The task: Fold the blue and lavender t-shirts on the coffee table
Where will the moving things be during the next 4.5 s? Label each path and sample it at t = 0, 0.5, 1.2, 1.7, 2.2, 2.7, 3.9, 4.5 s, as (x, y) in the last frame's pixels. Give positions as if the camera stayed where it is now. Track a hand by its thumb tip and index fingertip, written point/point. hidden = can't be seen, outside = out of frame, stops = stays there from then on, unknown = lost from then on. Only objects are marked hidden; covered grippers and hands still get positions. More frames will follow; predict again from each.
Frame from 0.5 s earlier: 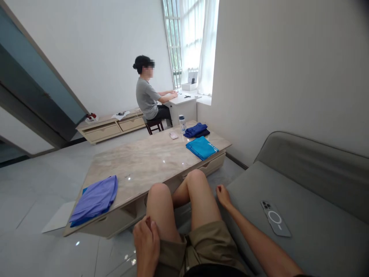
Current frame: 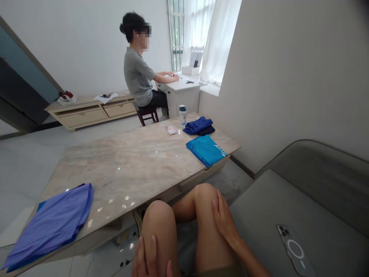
turquoise t-shirt with white print: (207, 150) (207, 150) (207, 150) (206, 149) (204, 144) (162, 130) (246, 223) (62, 173)
right hand: (213, 201)/(215, 191) (209, 189)/(206, 184) (202, 192)/(199, 189) (207, 160)/(209, 158) (209, 124)/(209, 126) outside/(183, 15) unknown

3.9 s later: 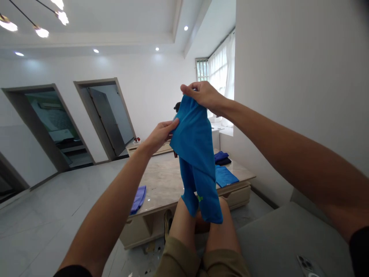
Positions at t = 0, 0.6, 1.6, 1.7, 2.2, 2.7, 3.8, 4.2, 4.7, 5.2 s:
turquoise t-shirt with white print: (197, 154) (173, 147) (184, 172) (179, 172) (186, 202) (172, 184) (182, 190) (168, 163) (179, 193) (174, 195)
left hand: (181, 117)/(182, 127) (92, 76)/(92, 87) (183, 200)/(196, 200) (193, 199)/(206, 203) (192, 172)/(185, 173) (144, 114)/(146, 128) (142, 189)/(136, 185) (135, 153)/(134, 154) (151, 193)/(146, 201) (144, 200)/(141, 209)
right hand: (178, 92)/(187, 93) (208, 103)/(215, 102) (150, 120)/(158, 119) (149, 121)/(157, 122) (162, 140)/(161, 138) (171, 163)/(172, 161) (199, 170)/(203, 165) (194, 146)/(194, 139) (197, 186)/(207, 188) (202, 173)/(197, 175)

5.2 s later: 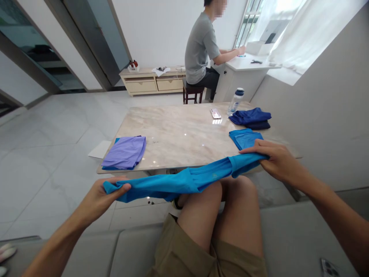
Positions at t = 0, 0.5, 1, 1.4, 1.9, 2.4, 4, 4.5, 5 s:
turquoise t-shirt with white print: (187, 180) (204, 176) (209, 167) (204, 171) (193, 163) (184, 137) (187, 153) (189, 153) (195, 156)
left hand: (133, 184)/(130, 193) (184, 210)/(184, 202) (173, 171)/(168, 172) (150, 173)/(152, 172) (142, 166)/(144, 168) (153, 109)/(150, 103) (167, 167)/(165, 161) (148, 142)/(148, 138) (153, 145)/(150, 144)
right hand: (253, 157)/(239, 156) (245, 178)/(235, 171) (261, 157)/(245, 149) (269, 156)/(258, 152) (247, 149)/(248, 149) (213, 96)/(214, 94) (225, 149)/(225, 148) unknown

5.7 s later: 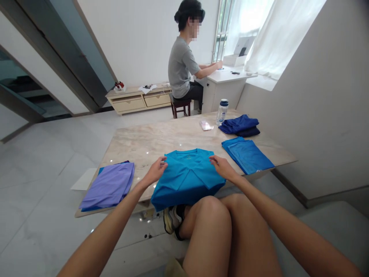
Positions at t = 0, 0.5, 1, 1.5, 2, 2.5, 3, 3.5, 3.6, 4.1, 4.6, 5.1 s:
turquoise t-shirt with white print: (188, 177) (185, 171) (186, 171) (183, 162) (182, 163) (180, 168) (182, 168) (185, 169) (185, 169) (182, 170) (179, 174) (166, 177)
left hand: (170, 164)/(169, 159) (174, 169)/(174, 160) (163, 149)/(159, 148) (154, 134)/(151, 134) (152, 152)/(152, 151) (158, 182)/(161, 178) (158, 185)/(159, 186) (201, 178)/(202, 179) (208, 174)/(209, 175) (215, 171)/(215, 171) (200, 177)/(200, 179) (164, 181)/(162, 179)
right hand: (210, 162)/(206, 160) (196, 162)/(195, 152) (201, 147)/(204, 141) (192, 126)/(194, 123) (202, 140)/(198, 136) (206, 171)/(201, 166) (212, 174)/(211, 177) (248, 198)/(241, 197) (248, 199)/(242, 198) (245, 190)/(241, 190) (197, 152)/(200, 155) (162, 152)/(166, 148)

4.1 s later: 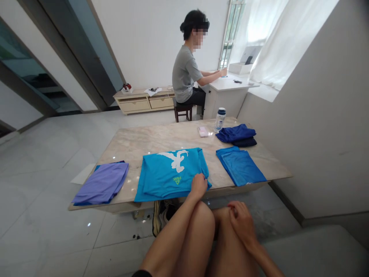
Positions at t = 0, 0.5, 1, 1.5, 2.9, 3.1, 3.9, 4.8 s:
turquoise t-shirt with white print: (173, 174) (169, 178) (159, 179) (160, 178) (127, 248) (137, 261) hidden (97, 185)
left hand: (206, 179)/(206, 179) (188, 183)/(187, 185) (154, 184)/(153, 181) (138, 181)/(139, 177) (15, 266)/(52, 253) (92, 268)/(125, 254) unknown
right hand: (232, 202)/(228, 201) (190, 157)/(193, 161) (157, 154)/(160, 151) (176, 170)/(177, 169) (129, 212)/(148, 201) (119, 220)/(139, 199) (128, 222)/(138, 215) (135, 220)/(141, 214)

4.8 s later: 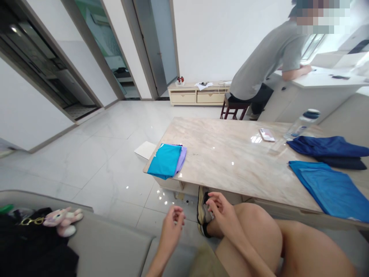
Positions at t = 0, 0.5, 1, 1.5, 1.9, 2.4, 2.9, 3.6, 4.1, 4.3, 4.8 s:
light and dark blue jersey t-shirt: (332, 190) (332, 190) (332, 190) (332, 190) (332, 190) (332, 190) (332, 190) (332, 190) (334, 184) stops
left hand: (186, 210)/(182, 211) (260, 249)/(246, 217) unknown
right hand: (211, 200)/(210, 197) (318, 262)/(340, 260) (308, 256)/(339, 259) (315, 256)/(341, 260) (315, 255)/(341, 258) (315, 256)/(340, 258) (313, 255)/(340, 258) (339, 226)/(334, 218) (322, 195)/(326, 195) (321, 195)/(323, 194) (367, 181)/(361, 182)

